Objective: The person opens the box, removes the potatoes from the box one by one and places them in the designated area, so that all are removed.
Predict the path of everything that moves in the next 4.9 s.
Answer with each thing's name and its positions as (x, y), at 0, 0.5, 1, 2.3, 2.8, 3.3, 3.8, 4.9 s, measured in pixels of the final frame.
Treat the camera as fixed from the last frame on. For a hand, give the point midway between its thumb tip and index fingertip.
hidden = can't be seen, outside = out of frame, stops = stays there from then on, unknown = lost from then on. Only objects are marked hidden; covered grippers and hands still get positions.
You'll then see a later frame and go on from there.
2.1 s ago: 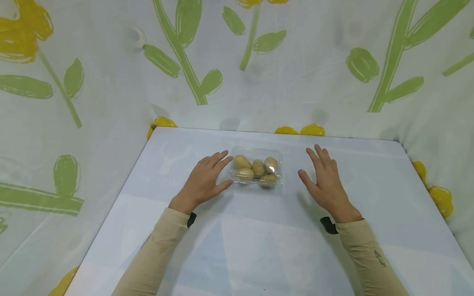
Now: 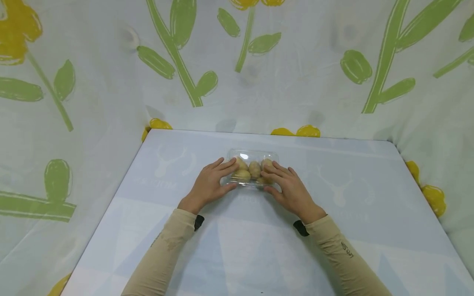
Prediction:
left hand: (236, 176) (236, 176) (235, 176) (236, 176) (236, 175) (236, 174) (236, 174) (228, 161)

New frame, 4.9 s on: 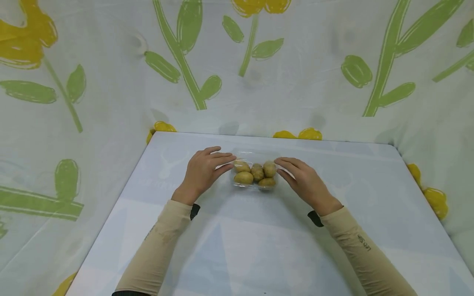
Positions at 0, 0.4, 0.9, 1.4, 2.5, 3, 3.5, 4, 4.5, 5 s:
clear plastic clamshell box: (255, 169) (255, 167) (255, 163) (256, 160) stops
left hand: (232, 163) (231, 151) (232, 135) (233, 125) (232, 134) (233, 144) (232, 145) (228, 145) (219, 149) (219, 155)
right hand: (276, 168) (282, 162) (282, 145) (282, 131) (280, 129) (278, 142) (277, 145) (280, 145) (294, 147) (297, 145)

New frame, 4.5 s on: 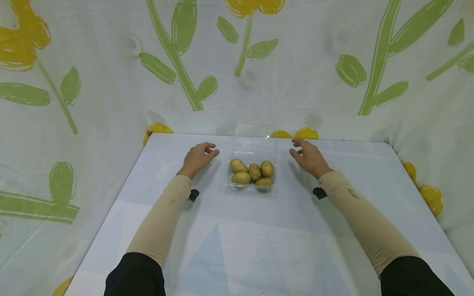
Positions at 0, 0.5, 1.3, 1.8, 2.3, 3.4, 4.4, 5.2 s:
left hand: (216, 150) (216, 156) (227, 171) (231, 177) stops
right hand: (291, 146) (294, 145) (292, 143) (278, 146) (255, 156) (241, 180) (240, 182) (242, 176)

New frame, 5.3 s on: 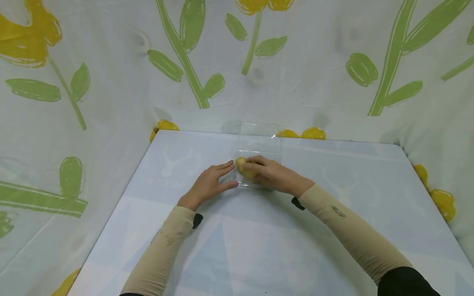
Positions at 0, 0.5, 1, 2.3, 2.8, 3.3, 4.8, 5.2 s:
yellow potato: (250, 171) (265, 156) (281, 150) (303, 161) (305, 164) stops
right hand: (249, 174) (264, 161) (280, 155) (301, 161) (302, 163) (303, 165) (295, 152) (282, 150)

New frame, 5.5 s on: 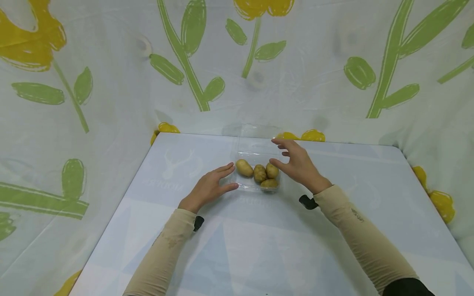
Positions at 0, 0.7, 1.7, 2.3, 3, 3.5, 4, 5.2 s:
yellow potato: (244, 168) (244, 168) (243, 165) (243, 166) (246, 165) (253, 166) (258, 167) (288, 155)
right hand: (270, 152) (247, 157) (238, 165) (238, 166) (240, 166) (247, 167) (255, 168) (289, 156)

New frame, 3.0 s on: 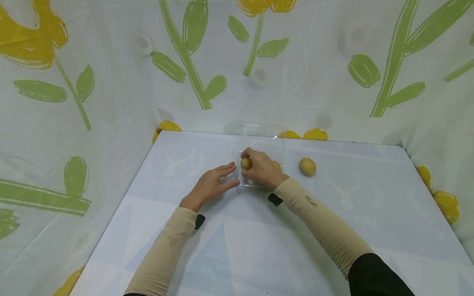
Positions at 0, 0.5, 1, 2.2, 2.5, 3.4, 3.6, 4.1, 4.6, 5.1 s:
yellow potato: (247, 164) (254, 165) (260, 166) (290, 154) (301, 154) (324, 158) (326, 160) (325, 162) (324, 163) (324, 167)
right hand: (241, 164) (248, 165) (257, 166) (291, 155) (302, 156) (324, 160) (326, 161) (326, 163) (324, 163) (324, 166)

